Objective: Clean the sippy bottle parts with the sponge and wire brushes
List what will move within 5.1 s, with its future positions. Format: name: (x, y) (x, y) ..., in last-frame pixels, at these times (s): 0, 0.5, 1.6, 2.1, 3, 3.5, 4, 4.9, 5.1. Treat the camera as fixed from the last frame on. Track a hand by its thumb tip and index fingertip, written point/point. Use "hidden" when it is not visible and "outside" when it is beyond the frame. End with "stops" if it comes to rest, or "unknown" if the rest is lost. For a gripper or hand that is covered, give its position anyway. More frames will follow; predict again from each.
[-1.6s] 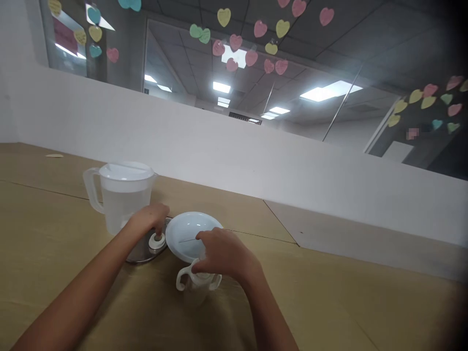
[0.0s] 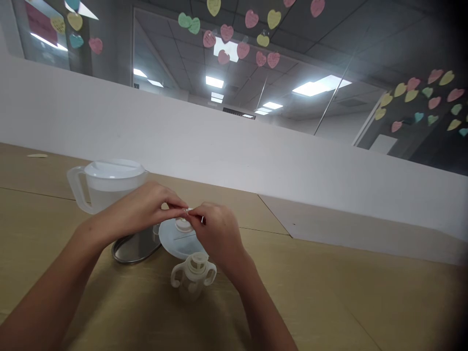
white collar with nipple: (184, 222) (190, 223) (199, 246) (200, 235) (198, 261) (198, 257) (189, 254) (176, 246) (193, 220)
left hand: (188, 213)/(190, 216) (192, 212)/(195, 211) (198, 234)/(208, 240) (204, 222)/(203, 215) (190, 281)/(190, 250) (190, 281)/(191, 253) (185, 276)/(178, 236) (183, 249)/(187, 225) (191, 268)/(184, 223)
right hand: (187, 214)/(187, 221) (205, 201)/(199, 206) (228, 214)/(224, 220) (206, 228)/(194, 213) (206, 248)/(195, 250) (206, 247)/(196, 250) (200, 249)/(194, 252) (191, 221)/(183, 225) (204, 213)/(201, 217)

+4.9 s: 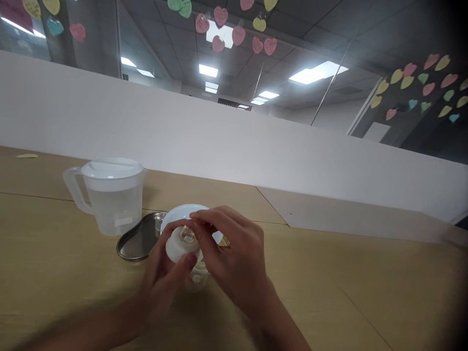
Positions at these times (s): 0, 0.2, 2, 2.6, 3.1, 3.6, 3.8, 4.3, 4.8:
white collar with nipple: (182, 244) (197, 217) (202, 258) (205, 260) stops
left hand: (189, 246)/(191, 222) (197, 262)/(187, 219) (197, 275)/(189, 239) (197, 278)/(193, 243) (197, 279)/(193, 247) (196, 284)/(196, 248) (197, 283)/(196, 248) (197, 280)/(195, 249) (201, 278)/(197, 249)
right hand: (196, 220)/(188, 224) (208, 210)/(205, 214) (201, 304)/(187, 300) (205, 272)/(211, 247) (203, 270)/(213, 247) (202, 272)/(211, 248) (206, 272)/(211, 249) (206, 276)/(212, 253) (205, 273)/(215, 249)

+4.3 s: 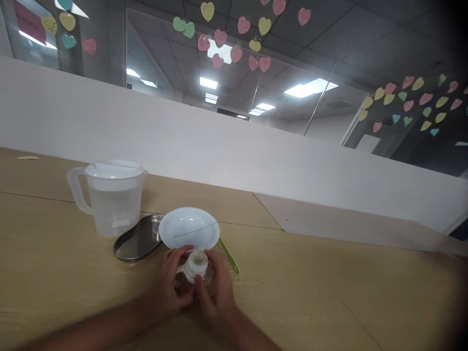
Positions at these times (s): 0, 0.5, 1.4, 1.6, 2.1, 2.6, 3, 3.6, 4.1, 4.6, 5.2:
clear sippy bottle with white handles: (190, 278) (191, 277) (189, 279) (189, 278) (198, 275) (202, 280) (197, 284) stops
clear dome bottle cap: (156, 225) (156, 225) (158, 223) (157, 223) (200, 251) (200, 257) stops
left hand: (193, 281)/(191, 249) (196, 279)/(193, 250) (159, 221)/(167, 218) (159, 225)/(166, 214) (196, 251)/(204, 241) (190, 274)/(200, 254) (188, 277)/(196, 255) stops

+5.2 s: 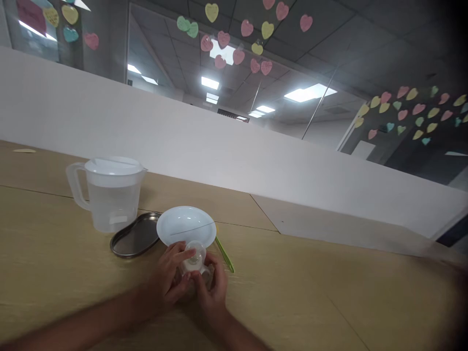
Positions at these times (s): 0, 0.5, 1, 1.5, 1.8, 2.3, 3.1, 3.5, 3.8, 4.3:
clear dome bottle cap: (195, 253) (196, 254) (198, 255) (197, 254) (216, 253) (220, 238) (180, 232) stops
left hand: (185, 271)/(194, 253) (189, 280)/(186, 240) (190, 279)/(192, 240) (190, 278)/(193, 241) (194, 282)/(195, 247) (194, 283)/(195, 252) (195, 284)/(195, 253) (195, 281)/(199, 250) (195, 284)/(198, 247) (192, 287)/(192, 247)
right hand: (196, 272)/(202, 256) (196, 273)/(198, 252) (193, 270)/(194, 251) (194, 271)/(198, 246) (207, 267)/(214, 241) (213, 243)/(224, 228) (214, 241)/(209, 231) (189, 278)/(200, 246) (196, 279)/(200, 239) (201, 271)/(201, 241)

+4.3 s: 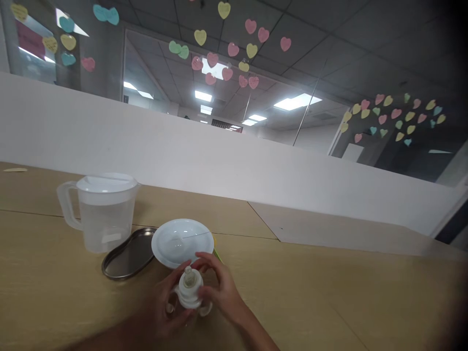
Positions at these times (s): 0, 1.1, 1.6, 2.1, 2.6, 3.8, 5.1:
white collar with nipple: (190, 283) (195, 220) (190, 225) (196, 224) (196, 220) (189, 248) (194, 249)
left hand: (189, 307)/(187, 263) (192, 307)/(192, 260) (192, 307)/(193, 263) (192, 308)/(194, 264) (192, 308)/(195, 268) (192, 307)/(196, 268) (91, 201)/(73, 192)
right hand: (197, 289)/(196, 256) (192, 221)/(195, 219) (189, 225)/(193, 224) (189, 230)/(193, 218) (191, 222)/(199, 218) (200, 251)/(187, 228) (199, 242)/(194, 227)

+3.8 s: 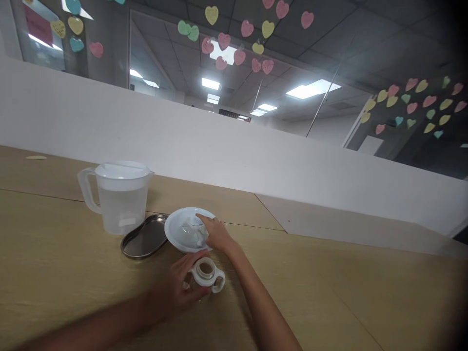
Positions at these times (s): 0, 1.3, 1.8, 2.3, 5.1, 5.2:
clear plastic pitcher with white lid: (123, 197) (123, 197) (122, 197) (147, 201) (124, 197) (124, 197)
left hand: (205, 288)/(208, 253) (111, 188)/(94, 179) (100, 176)/(97, 189) (149, 174)/(142, 182) (162, 198)/(159, 190) (193, 222)/(196, 215)
right hand: (210, 238)/(198, 217) (209, 230)/(204, 216) (211, 226)/(207, 215) (215, 222)/(211, 212) (220, 228)/(216, 222) (218, 228)/(214, 221)

